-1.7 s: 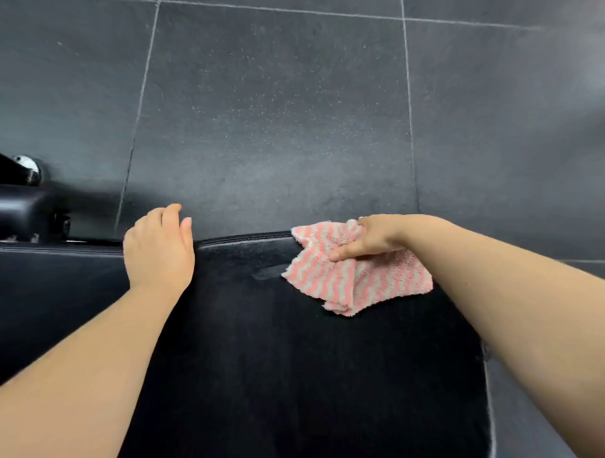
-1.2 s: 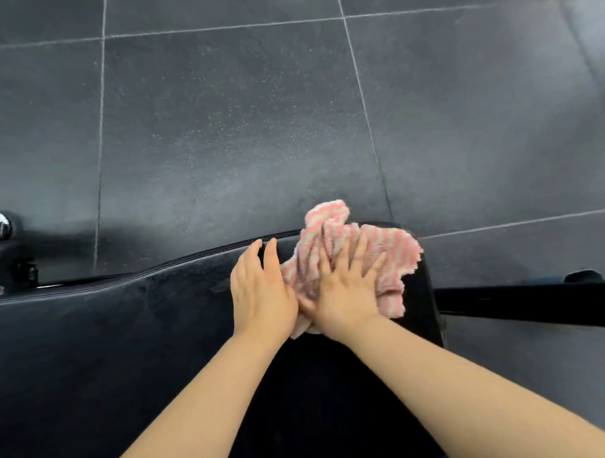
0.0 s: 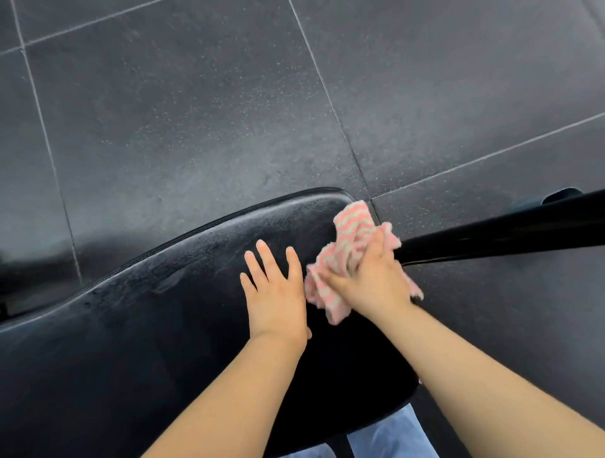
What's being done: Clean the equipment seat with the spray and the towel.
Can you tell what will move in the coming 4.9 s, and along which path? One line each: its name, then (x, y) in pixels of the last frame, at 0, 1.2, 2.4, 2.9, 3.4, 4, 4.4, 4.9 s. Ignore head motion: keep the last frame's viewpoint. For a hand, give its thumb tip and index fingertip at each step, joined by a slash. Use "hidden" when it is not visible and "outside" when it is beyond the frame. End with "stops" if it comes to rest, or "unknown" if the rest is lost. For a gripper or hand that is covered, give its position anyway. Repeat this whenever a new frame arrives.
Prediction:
pink and white striped towel: (354, 260) (389, 332) (363, 381) (278, 437) (289, 421) (291, 410) (256, 422) (182, 429)
left hand: (305, 324)/(284, 243) (307, 327)/(287, 239) (294, 388)/(271, 325) outside (293, 441)/(299, 424) (278, 426)/(277, 395) (217, 439)/(237, 396) outside/(178, 411)
right hand: (314, 270)/(377, 227) (373, 328)/(377, 332) (339, 384)/(333, 376) (262, 418)/outside (271, 437)/(313, 437) (292, 446)/(263, 410) outside/(234, 409) outside/(169, 411)

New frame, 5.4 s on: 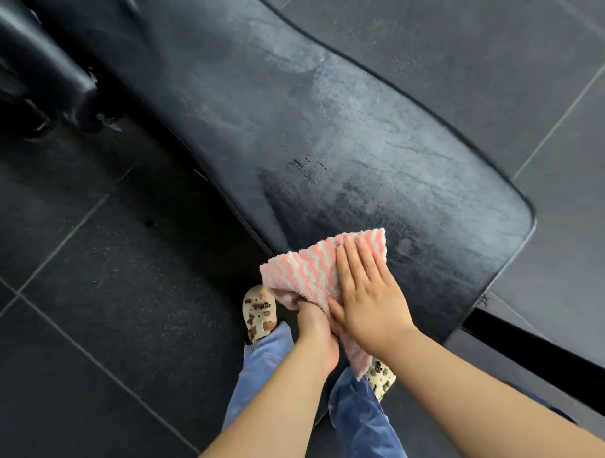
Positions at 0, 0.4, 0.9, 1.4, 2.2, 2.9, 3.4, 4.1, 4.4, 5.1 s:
pink and white striped towel: (329, 279) (367, 287) (376, 257) (417, 157) (433, 244) (441, 260) (440, 262) (410, 173) (341, 117) (312, 225)
left hand: (312, 290)/(332, 280) (353, 295)/(305, 290) (369, 253)/(329, 226) (428, 144)/(426, 99) (469, 255)/(412, 244) (431, 276)/(465, 256) (471, 306)/(490, 261) (400, 170)/(409, 126) (326, 128)/(313, 81) (303, 285)/(277, 264)
right hand: (324, 292)/(345, 250) (394, 307)/(428, 282) (396, 266)/(438, 243) (437, 166)/(472, 144) (511, 281)/(543, 273) (496, 295)/(491, 302) (486, 289)/(501, 276) (400, 151)/(441, 134) (317, 107)/(338, 72) (277, 255)/(281, 218)

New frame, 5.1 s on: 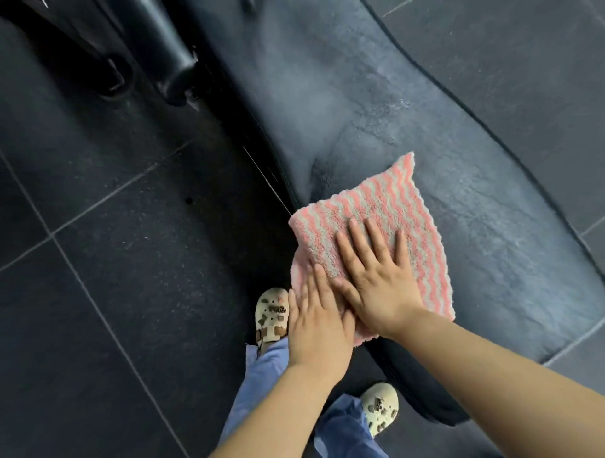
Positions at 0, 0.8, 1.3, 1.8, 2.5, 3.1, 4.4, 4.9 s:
pink and white striped towel: (373, 250) (377, 266) (329, 192) (334, 186) (338, 207) (296, 114) (408, 99) (409, 92)
left hand: (350, 310)/(322, 279) (318, 262)/(350, 262) (275, 160)/(302, 165) (278, 181)/(300, 188) (283, 179)/(309, 184) (230, 95)/(237, 105) (423, 68)/(409, 42) (427, 54)/(400, 78)
right hand: (333, 272)/(342, 235) (340, 266)/(364, 226) (303, 167)/(330, 128) (302, 178)/(342, 141) (309, 201)/(343, 173) (261, 104)/(275, 62) (416, 104)/(438, 104) (420, 77)/(430, 101)

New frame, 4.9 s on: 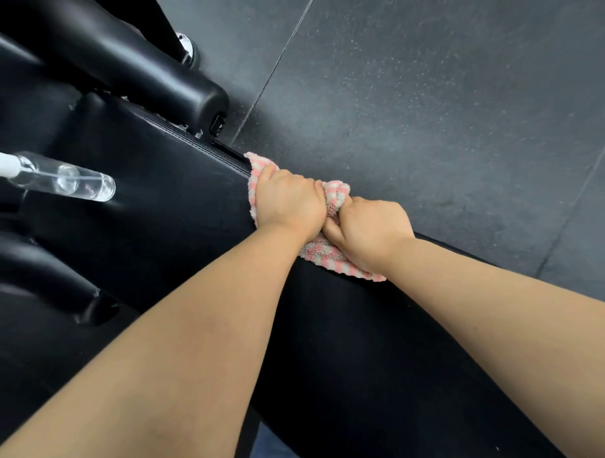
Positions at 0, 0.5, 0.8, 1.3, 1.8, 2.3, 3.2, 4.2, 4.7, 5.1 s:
pink and white striped towel: (317, 219) (316, 217) (317, 233) (302, 275) (303, 251) (312, 234) (231, 210) (265, 335) (180, 273) (190, 296)
left hand: (315, 176)/(304, 198) (322, 171)/(318, 161) (310, 233)/(291, 183) (290, 294)/(282, 241) (298, 233)/(298, 190) (269, 187)/(261, 149) (209, 216)/(160, 177) (232, 380)/(262, 368) (116, 295)/(163, 277) (122, 322)/(154, 299)
right hand: (318, 210)/(344, 217) (321, 210)/(351, 209) (327, 262)/(371, 240) (324, 275)/(365, 260) (333, 218)/(366, 208) (316, 199)/(323, 224) (233, 146)/(252, 165) (226, 364)/(245, 311) (119, 295)/(117, 239) (162, 314)/(174, 266)

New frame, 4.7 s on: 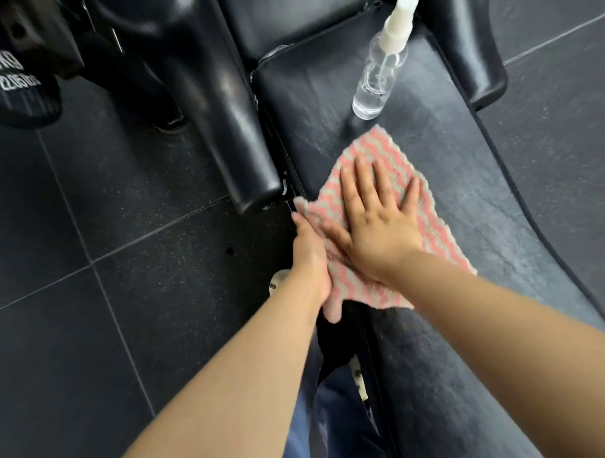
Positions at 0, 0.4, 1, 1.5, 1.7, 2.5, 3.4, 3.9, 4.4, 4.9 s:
pink and white striped towel: (378, 227) (394, 256) (360, 179) (375, 164) (376, 163) (389, 136) (381, 113) (346, 18) (337, 82) (327, 27)
clear spray bottle with white nozzle: (382, 68) (382, 68) (382, 68) (506, 135) (539, 225) (535, 237) stops
left hand: (299, 203)/(330, 212) (349, 245)/(322, 229) (339, 148)/(300, 108) (352, 132)/(317, 80) (357, 144)/(312, 97) (395, 177)/(421, 119) (404, 123)/(406, 85) (348, 49)/(347, 14) (347, 104)/(341, 80) (339, 44)/(337, 7)
right hand: (323, 210)/(349, 158) (353, 255)/(372, 215) (349, 116)/(400, 83) (461, 119)/(482, 136) (498, 197)/(523, 219) (380, 149)/(428, 145) (415, 132)/(454, 134) (359, 35)/(379, 12) (355, 92)/(380, 68) (351, 29)/(367, 5)

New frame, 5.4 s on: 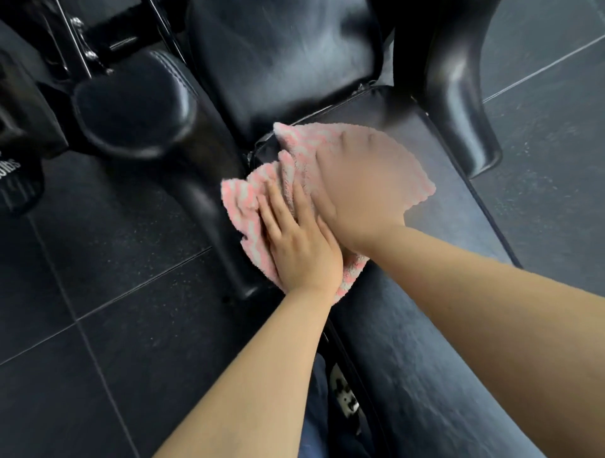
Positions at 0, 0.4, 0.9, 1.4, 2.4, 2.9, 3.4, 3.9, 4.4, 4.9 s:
pink and white striped towel: (317, 203) (381, 283) (401, 205) (382, 202) (373, 315) (397, 271) (393, 287) stops
clear spray bottle with white nozzle: (552, 337) (552, 337) (552, 337) (552, 337) (552, 337) (574, 319) (396, 221) (331, 131) (357, 92) (289, 113)
left hand: (318, 222)/(292, 190) (372, 335)/(331, 284) (437, 195)/(446, 154) (422, 205)/(422, 158) (386, 363)/(328, 332) (449, 266)/(431, 226) (170, 39)/(159, 39) (165, 35)/(173, 66) (168, 44)/(177, 73) (170, 47)/(178, 74)
right hand: (317, 193)/(323, 149) (376, 296)/(403, 254) (457, 192)/(471, 209) (472, 170)/(477, 176) (448, 348)/(460, 343) (527, 293)/(565, 297) (406, 120)/(351, 180) (322, 20)/(305, 113) outside/(334, 59) (246, 15)/(261, 97)

